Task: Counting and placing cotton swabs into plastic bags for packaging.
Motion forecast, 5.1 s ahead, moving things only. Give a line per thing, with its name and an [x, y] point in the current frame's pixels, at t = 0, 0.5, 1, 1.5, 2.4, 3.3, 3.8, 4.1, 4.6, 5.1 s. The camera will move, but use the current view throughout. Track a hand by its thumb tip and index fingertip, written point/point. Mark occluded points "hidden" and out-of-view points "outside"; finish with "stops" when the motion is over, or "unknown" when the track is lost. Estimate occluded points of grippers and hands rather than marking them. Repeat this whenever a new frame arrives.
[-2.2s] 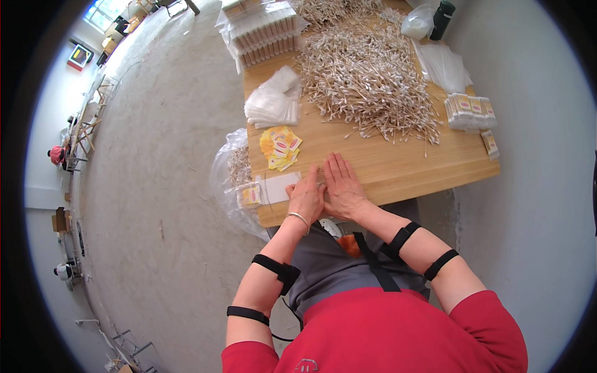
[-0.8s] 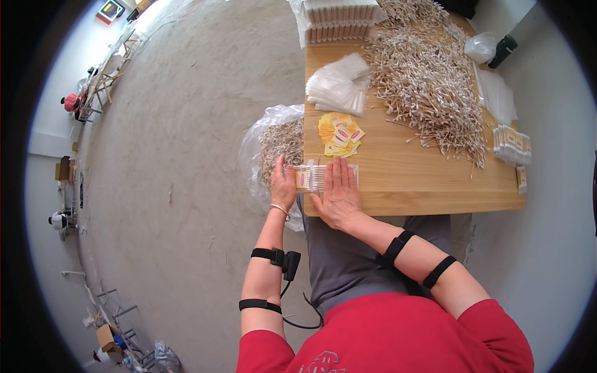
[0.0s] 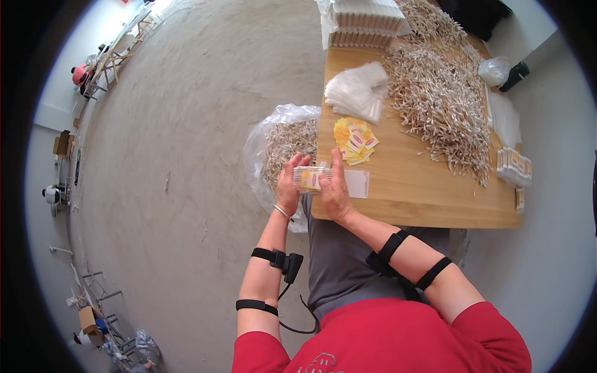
bunch of cotton swabs: hidden hidden hidden hidden [416, 161] [413, 170] [400, 179] stops
left hand: [286, 160]/[301, 154] [292, 165]/[282, 154] [406, 160]/[420, 133] [398, 170]/[405, 154] [399, 173]/[401, 159] [403, 178]/[403, 173] [393, 179]/[402, 162] [393, 185]/[411, 167] [397, 182]/[407, 164] [396, 183]/[402, 172]
right hand: [320, 176]/[336, 149] [339, 143]/[357, 114] [421, 168]/[420, 159] [438, 164]/[442, 145] [440, 173]/[442, 166] [431, 172]/[433, 167] [425, 170]/[428, 167] [416, 167]/[419, 164] stops

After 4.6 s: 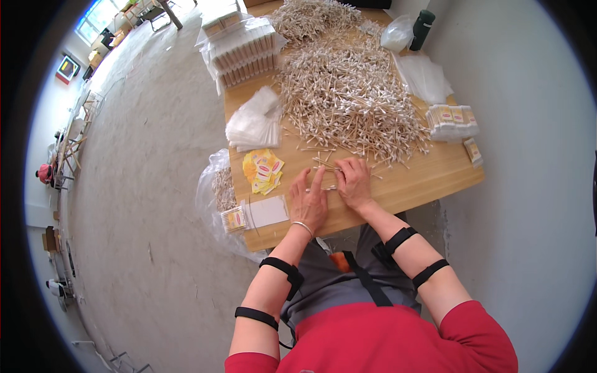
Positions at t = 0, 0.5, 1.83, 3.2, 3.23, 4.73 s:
left hand: [321, 192]/[322, 172] [320, 194]/[320, 181] [322, 197]/[310, 174] [325, 195]/[313, 175] [325, 195]/[313, 175] [344, 203]/[326, 170]
right hand: [338, 170]/[336, 165] [339, 168]/[338, 165] [321, 163]/[318, 160] [319, 175]/[319, 171] [320, 175]/[319, 172] [349, 171]/[350, 161]

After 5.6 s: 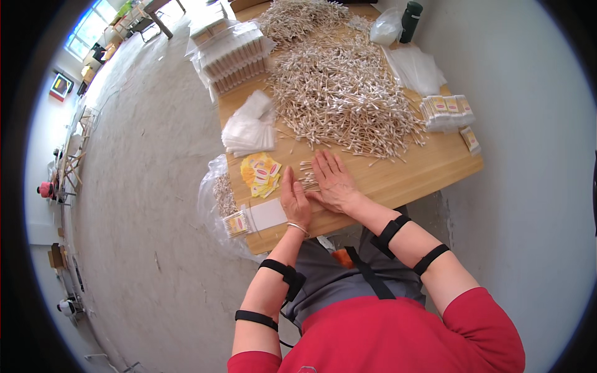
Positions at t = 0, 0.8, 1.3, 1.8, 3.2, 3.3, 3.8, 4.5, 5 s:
bunch of cotton swabs: [312, 175] [313, 181] [317, 188] [318, 188] [315, 191] [315, 191] [316, 190] hidden hidden
left hand: [296, 182]/[288, 167] [289, 183]/[287, 169] [284, 182]/[285, 170] [295, 183]/[294, 172] [286, 181]/[289, 168] [287, 181]/[290, 168] unknown
right hand: [309, 194]/[314, 160] [310, 204]/[314, 166] [321, 203]/[322, 170] [324, 179]/[331, 155] [317, 209]/[315, 179] [317, 213]/[314, 183] [328, 173]/[331, 154] [322, 172]/[319, 166] [325, 175]/[320, 166]

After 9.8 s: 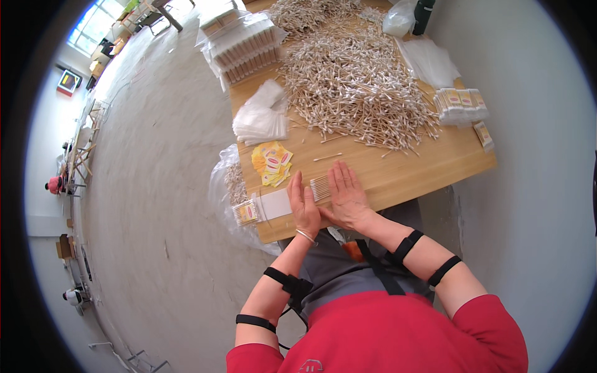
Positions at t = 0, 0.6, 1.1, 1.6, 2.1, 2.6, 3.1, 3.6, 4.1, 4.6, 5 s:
bunch of cotton swabs: [323, 187] [295, 199] [276, 205] [266, 208] [257, 211] hidden hidden hidden hidden hidden hidden
left hand: [310, 188]/[300, 173] [283, 187]/[281, 173] [242, 204]/[226, 193] [241, 203]/[246, 192] [236, 204]/[245, 191] [243, 202]/[249, 192] [323, 185]/[319, 166] [332, 184]/[333, 172] [334, 184]/[334, 173] [336, 185]/[337, 177] [333, 182]/[329, 165]

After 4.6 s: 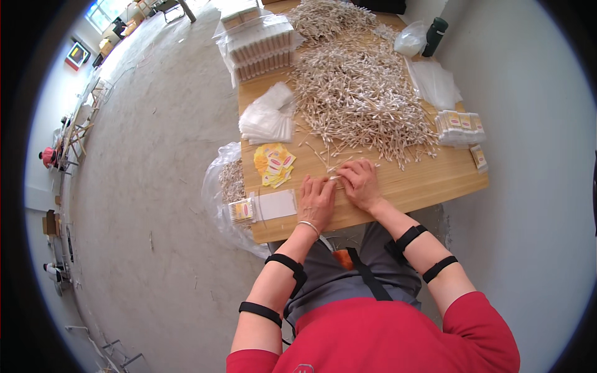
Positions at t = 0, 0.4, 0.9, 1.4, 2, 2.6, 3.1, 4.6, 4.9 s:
bunch of cotton swabs: [334, 174] [344, 176] [347, 173] [353, 170] [356, 173] [336, 188] [345, 185] stops
left hand: [333, 193]/[334, 185] [330, 190]/[327, 172] [331, 190]/[327, 176] [336, 182]/[337, 177] [344, 185]/[343, 181] [336, 195]/[336, 184] [333, 188]/[332, 181] [342, 195]/[333, 174] [340, 195]/[333, 179]
right hand: [343, 178]/[341, 168] [362, 178]/[360, 166] [367, 173]/[367, 168] [373, 171]/[373, 168] [372, 171]/[372, 168] [339, 184]/[337, 179] [366, 181]/[366, 178] [358, 178]/[356, 172] [356, 178]/[356, 173]

